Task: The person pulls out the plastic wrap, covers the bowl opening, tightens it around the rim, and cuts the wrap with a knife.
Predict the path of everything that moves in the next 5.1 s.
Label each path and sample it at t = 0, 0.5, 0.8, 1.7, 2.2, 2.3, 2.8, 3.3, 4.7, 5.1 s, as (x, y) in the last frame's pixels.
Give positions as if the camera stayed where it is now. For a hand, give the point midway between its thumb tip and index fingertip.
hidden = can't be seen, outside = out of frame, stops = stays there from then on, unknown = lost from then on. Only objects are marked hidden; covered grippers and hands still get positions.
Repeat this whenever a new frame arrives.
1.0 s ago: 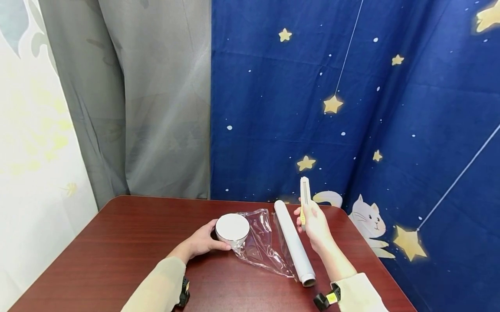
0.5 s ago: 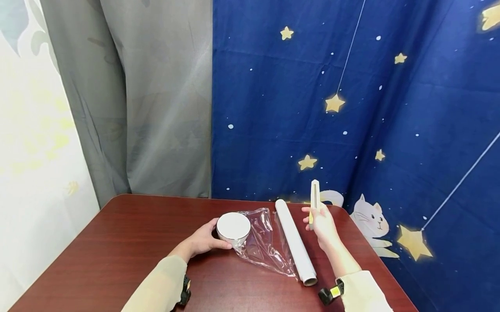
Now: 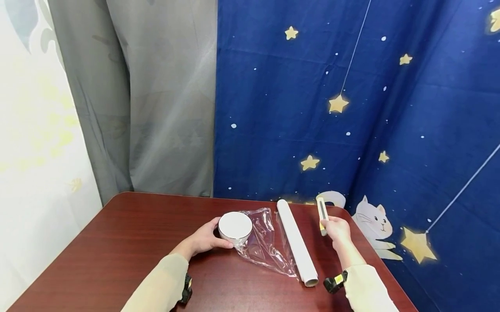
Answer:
cream utility knife: (323, 216) (326, 231) stops
clear plastic wrap sheet: (263, 239) (263, 239) (263, 239) (263, 239) (258, 244) (257, 243) (258, 250) (257, 250) (256, 243) (255, 238)
right hand: (319, 221) (322, 239) (325, 239) (258, 213) (247, 231) (246, 232) (242, 236) (244, 228) (252, 238) (250, 239)

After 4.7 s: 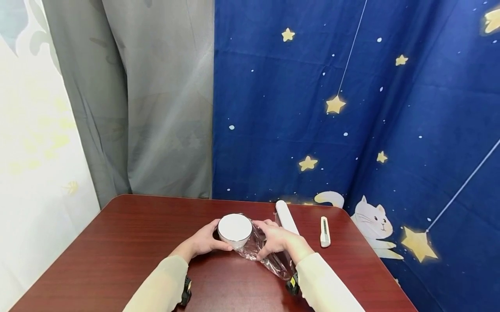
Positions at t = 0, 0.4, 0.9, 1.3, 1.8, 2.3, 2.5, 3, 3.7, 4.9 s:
clear plastic wrap sheet: (255, 244) (254, 239) (253, 239) (254, 236) (247, 243) (245, 245) (246, 244) (246, 243) (247, 242) hidden
right hand: (251, 239) (250, 240) (251, 243) (253, 235) (245, 239) (241, 240) (245, 235) (243, 227) (250, 230) unknown

